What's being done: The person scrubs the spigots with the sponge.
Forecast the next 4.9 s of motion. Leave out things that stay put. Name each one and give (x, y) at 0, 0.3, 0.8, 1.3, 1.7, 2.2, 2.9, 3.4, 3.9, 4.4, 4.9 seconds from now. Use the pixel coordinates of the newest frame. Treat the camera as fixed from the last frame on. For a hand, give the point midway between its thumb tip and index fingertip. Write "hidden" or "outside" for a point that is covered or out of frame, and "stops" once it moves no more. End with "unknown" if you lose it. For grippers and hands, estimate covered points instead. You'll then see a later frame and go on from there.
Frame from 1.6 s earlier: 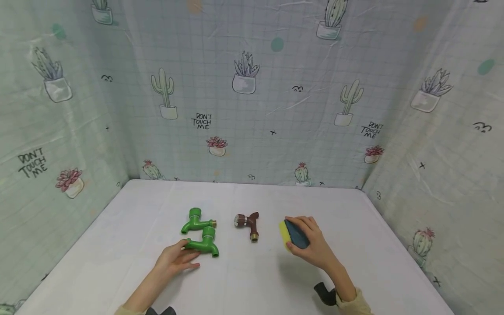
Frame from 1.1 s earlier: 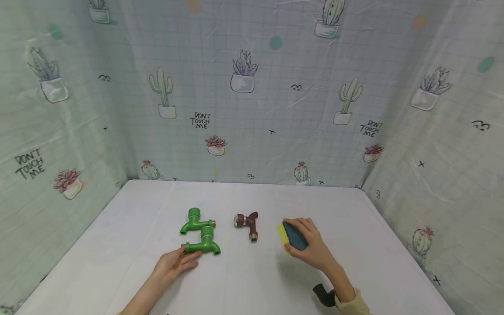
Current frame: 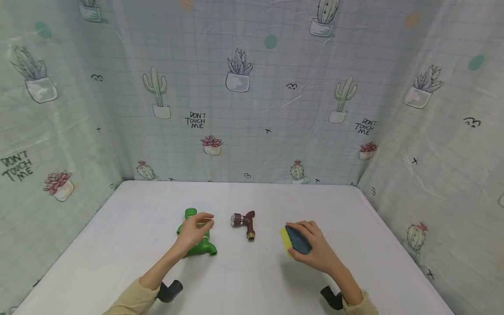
brown spigot: (247, 221) (247, 221) (250, 221) (250, 220) (252, 217) (260, 221) (251, 260) (254, 252) (261, 255) (250, 264) (246, 243)
blue and yellow sponge: (296, 240) (299, 241) (303, 241) (303, 241) (300, 240) (284, 229) (268, 243) (273, 239) (273, 236) (263, 251) (268, 251)
left hand: (212, 221) (237, 219) (253, 231) (251, 234) (255, 230) (250, 215) (255, 240) (254, 243) (248, 232) (256, 233) (242, 221)
right hand: (286, 238) (289, 239) (292, 239) (292, 239) (290, 238) (274, 227) (256, 242) (261, 237) (260, 235) (251, 249) (255, 250)

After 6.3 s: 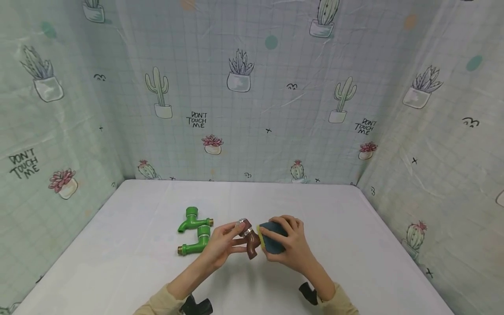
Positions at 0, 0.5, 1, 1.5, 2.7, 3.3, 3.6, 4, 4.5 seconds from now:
brown spigot: (251, 240) (247, 229) (248, 234) (246, 225) (248, 227) (249, 234) stops
blue and yellow sponge: (272, 238) (260, 248) (272, 232) (259, 245) (276, 227) (267, 226) (273, 222) (266, 224) (267, 236)
left hand: (244, 225) (242, 221) stops
right hand: (259, 240) (250, 249) (260, 236) (249, 248) (265, 230) (254, 228) (262, 224) (254, 226) (255, 239)

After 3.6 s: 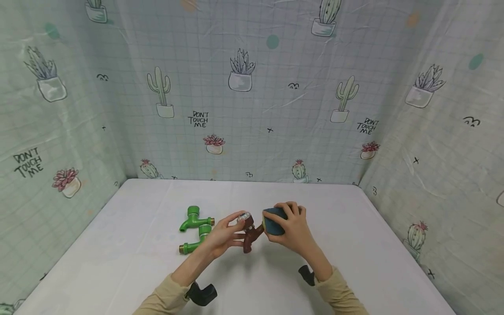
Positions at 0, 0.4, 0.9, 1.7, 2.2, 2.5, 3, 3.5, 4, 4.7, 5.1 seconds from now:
brown spigot: (250, 234) (249, 233) (247, 234) (249, 231) (246, 222) (249, 235) (253, 230) (258, 234) (254, 222) stops
blue and yellow sponge: (274, 221) (266, 224) (268, 236) (281, 228) (257, 248) (274, 231) (293, 223) (293, 225) (278, 249) (281, 250) (276, 248)
right hand: (263, 224) (255, 225) (256, 238) (269, 231) (246, 252) (263, 235) (283, 222) (281, 225) (267, 251) stops

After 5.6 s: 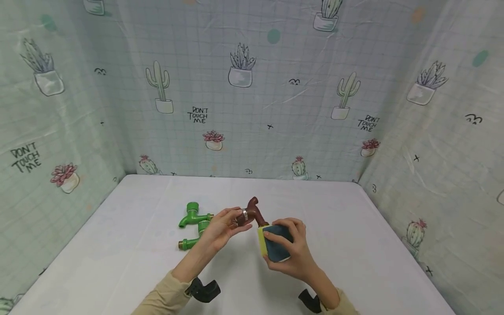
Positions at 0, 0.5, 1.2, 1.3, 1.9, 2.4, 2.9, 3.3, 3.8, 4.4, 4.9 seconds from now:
brown spigot: (252, 213) (250, 222) (255, 253) (256, 253) (252, 233) (251, 233) (250, 228) (251, 227) (249, 223) (245, 215) (246, 225)
blue and yellow sponge: (275, 242) (287, 226) (266, 233) (266, 229) (276, 230) (267, 226) (283, 224) (274, 232) (292, 220) (285, 237) (282, 235)
left hand: (238, 211) (248, 226) (258, 242) (259, 244) (250, 236) (252, 236) (247, 230) (248, 230) (245, 225) (240, 219) (241, 222)
right hand: (264, 245) (277, 228) (255, 239) (255, 236) (265, 236) (257, 228) (269, 228) (261, 237) (280, 221) (273, 239) (270, 237)

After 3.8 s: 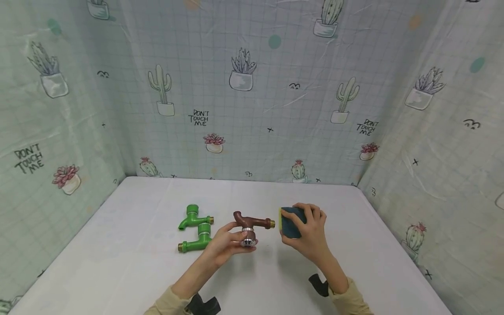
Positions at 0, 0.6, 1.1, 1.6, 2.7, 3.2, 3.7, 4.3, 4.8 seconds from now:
brown spigot: (249, 225) (246, 217) (246, 227) (249, 232) (247, 236) (246, 238) (246, 235) (247, 230) (251, 220)
blue and yellow sponge: (291, 222) (285, 239) (281, 237) (284, 238) (269, 237) (266, 228) (267, 245) (274, 244) (284, 234)
right hand: (279, 223) (273, 241) (270, 239) (272, 240) (256, 240) (253, 229) (255, 252) (261, 249) (273, 235)

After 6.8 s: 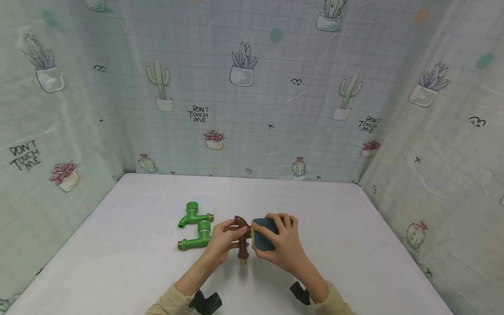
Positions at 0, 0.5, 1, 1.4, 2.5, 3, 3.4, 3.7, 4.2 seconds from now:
brown spigot: (243, 235) (245, 235) (245, 234) (252, 240) (251, 247) (250, 248) (251, 250) (247, 245) (238, 228)
blue and yellow sponge: (265, 234) (276, 227) (270, 235) (275, 229) (275, 225) (274, 220) (269, 227) (277, 221) (290, 226)
left hand: (244, 226) (243, 227) (240, 225) (246, 224) (254, 241) (253, 242) (254, 244) (248, 238) (238, 224)
right hand: (251, 236) (261, 228) (257, 238) (264, 232) (262, 226) (261, 222) (256, 228) (266, 222) (279, 226)

